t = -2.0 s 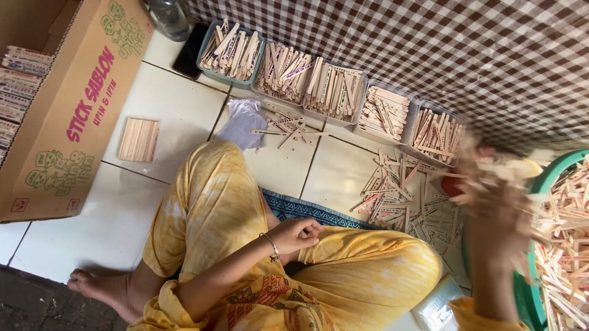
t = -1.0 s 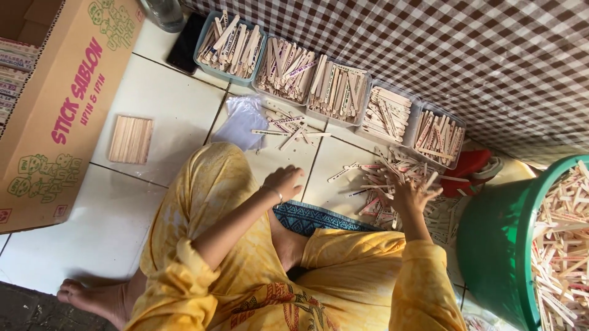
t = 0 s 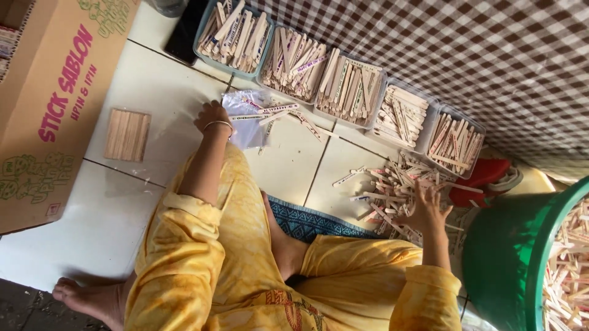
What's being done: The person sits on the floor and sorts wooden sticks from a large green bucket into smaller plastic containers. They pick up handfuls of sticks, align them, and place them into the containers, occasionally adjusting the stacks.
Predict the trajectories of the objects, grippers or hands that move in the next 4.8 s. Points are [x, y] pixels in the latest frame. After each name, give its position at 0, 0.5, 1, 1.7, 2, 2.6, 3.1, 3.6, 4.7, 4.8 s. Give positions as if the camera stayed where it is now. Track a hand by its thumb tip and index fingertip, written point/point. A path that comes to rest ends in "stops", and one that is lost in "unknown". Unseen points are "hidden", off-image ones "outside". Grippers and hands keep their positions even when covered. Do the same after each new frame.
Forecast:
flat pack of wooden sticks: [127, 135] [127, 135] [127, 135] [127, 135] [127, 135] [127, 135] [127, 135] [127, 135] [124, 102] [132, 98]
clear plastic sleeve: [243, 115] [241, 113] [235, 104] [279, 132] [273, 137] [268, 139] [239, 114] [245, 116] stops
few stray printed sticks: [281, 113] [281, 113] [281, 113] [281, 113] [281, 113] [281, 113] [260, 108] [264, 111] stops
left hand: [224, 116]/[216, 107] [219, 116]/[215, 115] [208, 105]/[210, 95] [254, 125]/[260, 122] [226, 115]/[228, 114] [227, 113]/[231, 114] [276, 136]/[272, 117] [312, 180]/[313, 168] [134, 116]/[118, 119] [148, 111]/[121, 107]
right hand: [389, 222]/[417, 180] [386, 210]/[420, 173] [348, 188]/[368, 164] [311, 139]/[309, 137] [311, 135]/[311, 135] [293, 127]/[292, 129] [374, 213]/[392, 168] [398, 214]/[408, 172] [402, 216]/[416, 168] [402, 215]/[417, 168]

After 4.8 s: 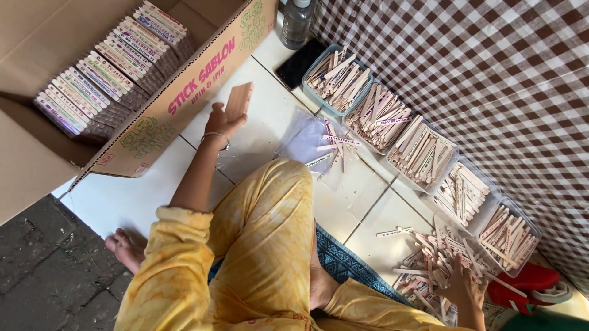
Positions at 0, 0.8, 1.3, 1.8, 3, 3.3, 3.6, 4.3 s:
flat pack of wooden sticks: [238, 102] [251, 99] stops
bundle of printed wooden sticks: hidden hidden [433, 260] [422, 252] [440, 259] [431, 233] [430, 237] [442, 243]
handful of loose wooden sticks: [437, 262] [434, 266] [442, 270] [464, 291] stops
left hand: [247, 117]/[224, 106] [320, 154]/[314, 128] [347, 228]/[357, 212] [362, 234]/[368, 206] [430, 265]/[436, 251] [433, 248]/[443, 238] [434, 253]/[446, 240] [444, 262]/[459, 255]
right hand: [432, 293]/[460, 250] [444, 288]/[467, 251] [440, 280]/[455, 270] [415, 259]/[428, 248] [450, 270]/[485, 260] [443, 270]/[448, 278] [378, 258]/[375, 258] outside

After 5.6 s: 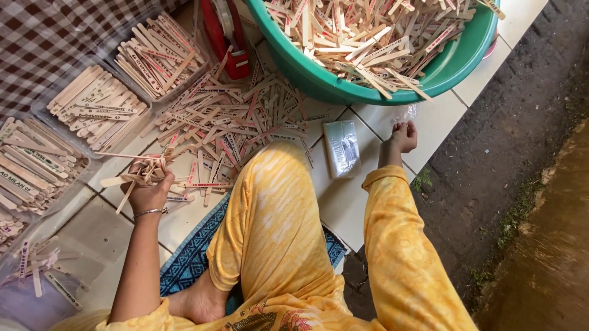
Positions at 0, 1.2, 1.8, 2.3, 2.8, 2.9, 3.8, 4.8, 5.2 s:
bundle of printed wooden sticks: [145, 171] [143, 163] [141, 171] [81, 180] [178, 163] [176, 164] [171, 147] [133, 161] [131, 163]
small clear bag with red bits: [404, 115] [445, 108] [421, 113] [410, 131] stops
left hand: [173, 170]/[155, 158] [167, 158]/[154, 148] [161, 165]/[147, 156] [105, 182]/[75, 171] [205, 156]/[192, 143] [204, 160]/[182, 144] [188, 155]/[182, 155] [160, 154]/[145, 154] [143, 152]/[135, 152]
right hand: [404, 124]/[409, 122] [452, 95]/[462, 86] [380, 138]/[398, 123] [183, 214]/[156, 199] [157, 209]/[129, 138] [151, 182]/[149, 146] [222, 104]/[210, 114] [142, 184]/[156, 163] [170, 165]/[170, 156]

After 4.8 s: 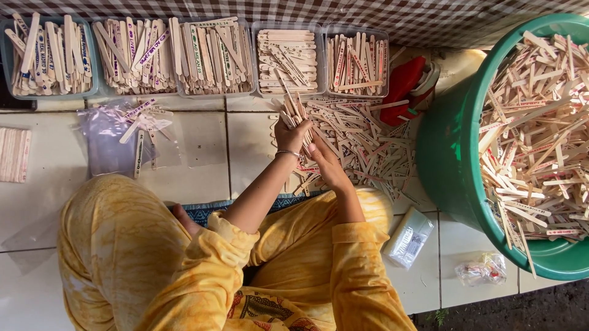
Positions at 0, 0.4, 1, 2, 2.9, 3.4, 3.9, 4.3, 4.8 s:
bundle of printed wooden sticks: [296, 118] [290, 117] [292, 116] [295, 146] [274, 145] [288, 154] [254, 146] [239, 152] [271, 166]
left hand: [311, 127]/[300, 117] [304, 116]/[295, 110] [314, 131]/[299, 115] [304, 148]/[301, 142] [289, 138]/[282, 137] [296, 157]/[293, 150] [267, 136]/[261, 131] [244, 136]/[241, 134] [287, 166]/[287, 159]
right hand: [305, 144]/[309, 133] [321, 144]/[316, 135] [324, 145]/[330, 123] [293, 143]/[291, 132] [301, 149]/[307, 146] [288, 148]/[295, 127] [283, 157]/[281, 150] [297, 174]/[293, 174] [266, 160]/[267, 144]

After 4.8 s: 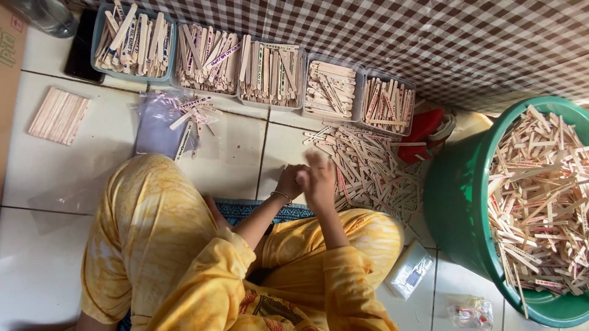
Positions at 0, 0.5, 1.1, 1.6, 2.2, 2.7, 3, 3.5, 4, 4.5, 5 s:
bundle of printed wooden sticks: [299, 177] [284, 178] [259, 211] [255, 208] [247, 203] [248, 200] [246, 203] [251, 199] [249, 197] [254, 198] [254, 194]
left hand: [309, 181]/[311, 174] [295, 177]/[292, 172] [271, 214]/[264, 205] [263, 208]/[255, 211] [258, 197]/[243, 211] [259, 198]/[252, 196] [258, 200]/[242, 210] [258, 199]/[252, 199] [256, 197]/[244, 201] [263, 201]/[256, 196] [261, 195]/[251, 196]
right hand: [302, 169]/[305, 155] [297, 184]/[297, 176] [268, 217]/[273, 208] [263, 216]/[270, 205] [262, 203]/[268, 200] [257, 204]/[266, 200] [260, 205]/[269, 201] [257, 205]/[267, 200] [259, 205]/[268, 198] [261, 204]/[274, 196] [264, 203]/[278, 194]

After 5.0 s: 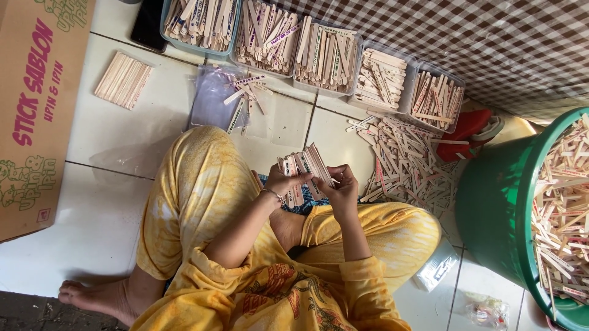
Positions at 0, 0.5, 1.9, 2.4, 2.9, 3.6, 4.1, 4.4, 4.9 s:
left hand: [310, 174]/[298, 174] [311, 177]/[305, 171] [304, 159]/[295, 147] [304, 159]/[297, 150] [312, 168]/[304, 158] [307, 166]/[305, 167] [312, 168]/[309, 169] [312, 171]/[311, 172] [305, 171]/[304, 176]
right hand: [316, 181]/[329, 174] [316, 175]/[331, 172] [319, 174]/[319, 173] [321, 175]/[319, 176] [303, 199]/[310, 168] [307, 173]/[326, 154] [312, 173]/[328, 155] [315, 172]/[334, 157] [306, 177]/[325, 155]

